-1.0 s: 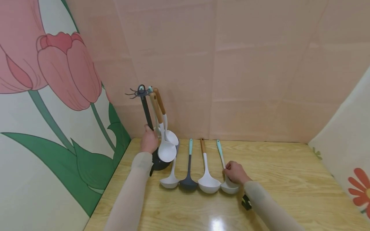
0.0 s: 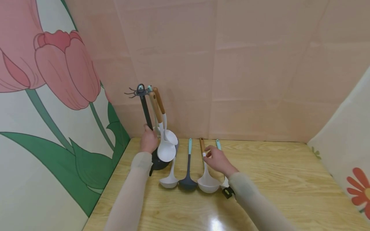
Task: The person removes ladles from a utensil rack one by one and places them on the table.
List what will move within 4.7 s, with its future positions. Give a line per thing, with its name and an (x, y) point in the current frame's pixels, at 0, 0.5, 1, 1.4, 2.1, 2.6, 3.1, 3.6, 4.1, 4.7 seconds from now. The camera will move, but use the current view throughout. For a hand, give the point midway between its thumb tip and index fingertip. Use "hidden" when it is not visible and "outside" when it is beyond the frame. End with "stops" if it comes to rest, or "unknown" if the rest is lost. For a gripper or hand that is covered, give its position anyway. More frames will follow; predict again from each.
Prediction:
right hand: (211, 154) (192, 149) (178, 145) (173, 144) (169, 143) (170, 141) (170, 139) (170, 142) stops

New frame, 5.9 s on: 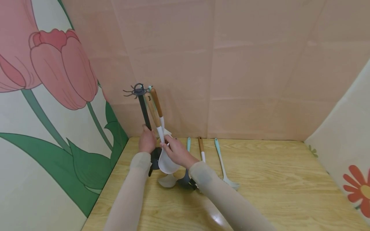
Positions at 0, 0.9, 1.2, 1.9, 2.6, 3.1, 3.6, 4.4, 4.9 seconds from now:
white ladle with light wooden handle: (161, 134) (162, 134) (163, 134) (166, 135) (171, 136) (175, 137) (181, 138) (194, 139) (204, 140)
right hand: (167, 144) (168, 144) (168, 144) (171, 145) (177, 146) (181, 147) (187, 149) (199, 149) (208, 150)

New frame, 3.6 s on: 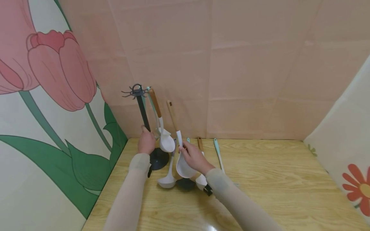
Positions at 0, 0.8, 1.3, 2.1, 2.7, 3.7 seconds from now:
white ladle with light wooden handle: (180, 138) (194, 139) (203, 140) (217, 139) (227, 141) (243, 147)
right hand: (186, 149) (198, 149) (207, 150) (221, 148) (232, 150) (248, 155)

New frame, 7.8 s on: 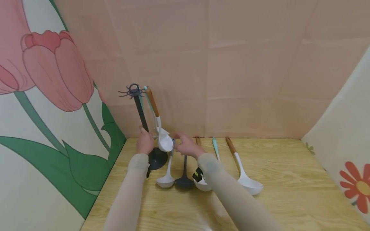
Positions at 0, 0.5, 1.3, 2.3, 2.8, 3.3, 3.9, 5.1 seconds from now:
white ladle with brown wooden handle: (159, 121) (159, 121) (158, 122) (160, 127) (159, 130) (156, 133) stops
right hand: (179, 140) (172, 136) (167, 136) (166, 139) (164, 141) (163, 145) stops

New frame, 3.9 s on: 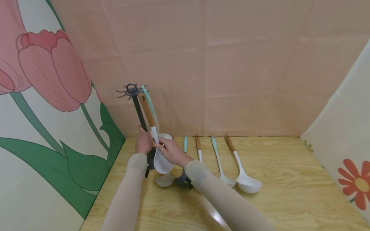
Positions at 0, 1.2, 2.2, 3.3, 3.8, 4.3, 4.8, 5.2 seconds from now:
white ladle with brown wooden handle: (154, 133) (155, 133) (157, 133) (162, 135) (166, 136) (171, 137) (175, 138) (180, 137)
right hand: (163, 146) (163, 147) (164, 146) (169, 148) (173, 150) (177, 151) (181, 152) (185, 151)

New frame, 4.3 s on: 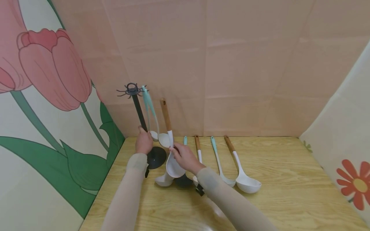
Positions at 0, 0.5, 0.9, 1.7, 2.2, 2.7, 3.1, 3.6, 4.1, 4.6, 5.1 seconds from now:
white ladle with brown wooden handle: (171, 137) (175, 138) (180, 137) (188, 138) (196, 140) (202, 140) (206, 140) (218, 138) (228, 138) (238, 138) (250, 139)
right hand: (177, 150) (181, 151) (185, 150) (193, 151) (200, 151) (205, 153) (210, 152) (221, 150) (232, 150) (243, 150) (255, 150)

